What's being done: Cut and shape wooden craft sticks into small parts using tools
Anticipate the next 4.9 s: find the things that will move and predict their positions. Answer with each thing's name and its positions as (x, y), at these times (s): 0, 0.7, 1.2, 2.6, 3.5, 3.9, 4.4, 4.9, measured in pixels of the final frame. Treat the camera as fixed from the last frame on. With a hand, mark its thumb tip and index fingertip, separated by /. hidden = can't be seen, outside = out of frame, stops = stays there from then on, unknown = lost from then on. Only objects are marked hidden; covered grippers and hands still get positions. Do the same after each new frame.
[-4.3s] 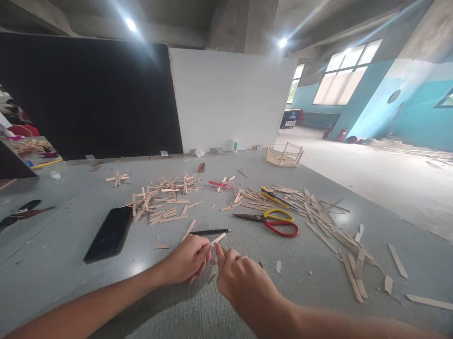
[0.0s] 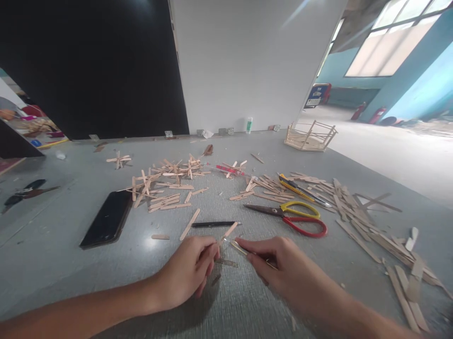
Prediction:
slim gold and black utility knife: (251, 257) (240, 261) (253, 259) (253, 241) (238, 262) (232, 259) (235, 260) (241, 260)
left hand: (222, 243)/(215, 265) (222, 249)/(211, 275) (225, 250)/(212, 277) (221, 245)/(212, 271) stops
right hand: (247, 251)/(231, 243) (234, 269)/(223, 254) (249, 263)/(228, 255) (250, 241)/(237, 240) (235, 260)/(226, 245) (231, 263)/(221, 247) (231, 264)/(219, 248) (238, 264)/(223, 248)

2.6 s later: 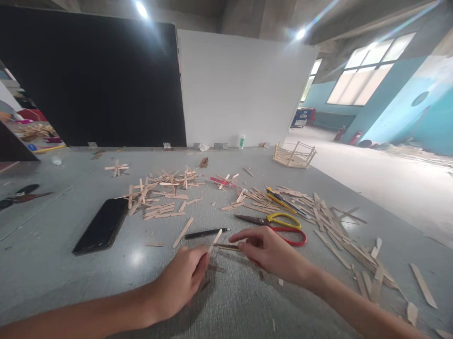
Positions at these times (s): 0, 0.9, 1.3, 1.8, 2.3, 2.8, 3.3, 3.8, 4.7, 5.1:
slim gold and black utility knife: (241, 248) (226, 268) (221, 266) (224, 266) (229, 266) (229, 262) (222, 275) (235, 257) (231, 269) (237, 264)
right hand: (237, 247)/(227, 247) (223, 265)/(216, 252) (220, 269)/(211, 255) (220, 269)/(210, 255) (226, 269)/(213, 255) (223, 267)/(209, 256) (206, 275)/(206, 254) (228, 262)/(213, 251) (225, 283)/(211, 247) (234, 278)/(213, 241)

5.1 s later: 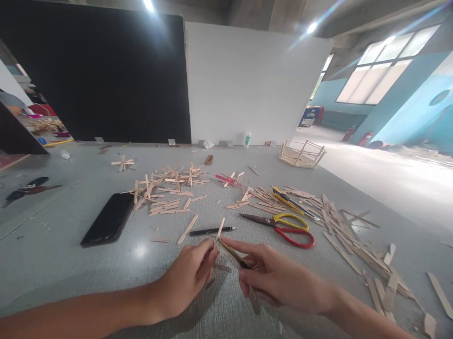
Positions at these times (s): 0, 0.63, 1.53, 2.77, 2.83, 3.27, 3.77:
slim gold and black utility knife: (243, 264) (248, 267) (244, 256) (252, 237) (252, 237) (241, 256) (255, 249)
left hand: (220, 249)/(211, 270) (217, 246)/(207, 267) (220, 243)/(209, 266) (224, 249)/(213, 273) (222, 245)/(215, 268) (217, 238)/(210, 270) (220, 242)/(222, 258)
right hand: (240, 278)/(218, 239) (244, 241)/(253, 260) (244, 258)/(236, 247) (265, 225)/(251, 243) (262, 228)/(248, 240) (245, 282)/(227, 261) (253, 249)/(246, 225)

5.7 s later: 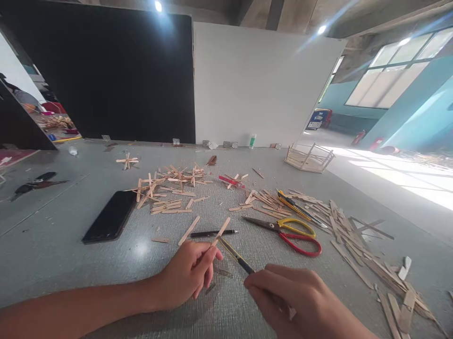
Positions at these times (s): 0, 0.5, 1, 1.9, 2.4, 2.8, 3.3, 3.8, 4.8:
wooden craft stick: (218, 236) (221, 239) (226, 247) (217, 243) (222, 242) (217, 248) (218, 249) (223, 250) (216, 254)
slim gold and black utility knife: (250, 272) (258, 257) (241, 271) (231, 287) (242, 273) (242, 286) (247, 271) (255, 262) (248, 266)
left hand: (221, 245)/(220, 267) (222, 248)/(219, 271) (222, 249)/(217, 273) (223, 249)/(212, 283) (228, 255)/(236, 284) (229, 259)/(217, 297) (229, 263)/(234, 290) (229, 265)/(203, 287) (232, 258)/(219, 261)
right hand: (254, 282)/(247, 299) (262, 253)/(269, 276) (237, 275)/(226, 281) (223, 296)/(210, 276) (232, 279)/(224, 255) (232, 292)/(215, 275) (240, 275)/(222, 263) (253, 266)/(233, 252) (248, 269)/(228, 271)

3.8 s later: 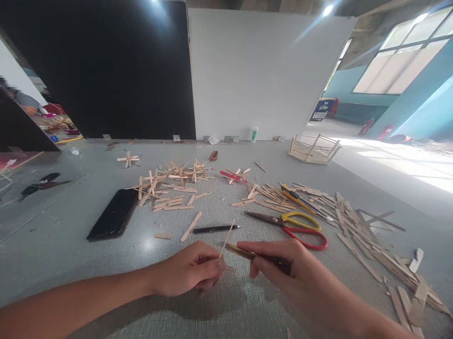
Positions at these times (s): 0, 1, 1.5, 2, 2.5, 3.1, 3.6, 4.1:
wooden craft stick: (224, 246) (218, 250) (220, 255) (219, 255) (221, 258) (225, 264) stops
slim gold and black utility knife: (258, 257) (251, 261) (255, 263) (254, 259) (255, 261) (249, 269) (238, 269) (238, 268)
left hand: (231, 261)/(206, 283) (233, 254)/(221, 256) (232, 260)/(219, 261) (236, 260)/(223, 259) (236, 268)/(220, 265) (241, 276)/(224, 273) (238, 282)/(224, 275) (235, 274)/(219, 269)
right hand: (256, 261)/(235, 248) (251, 264)/(231, 266) (254, 262)/(232, 260) (253, 264)/(249, 273) (255, 262)/(268, 283) (255, 277)/(240, 283) (250, 277)/(251, 286) (257, 272)/(257, 281)

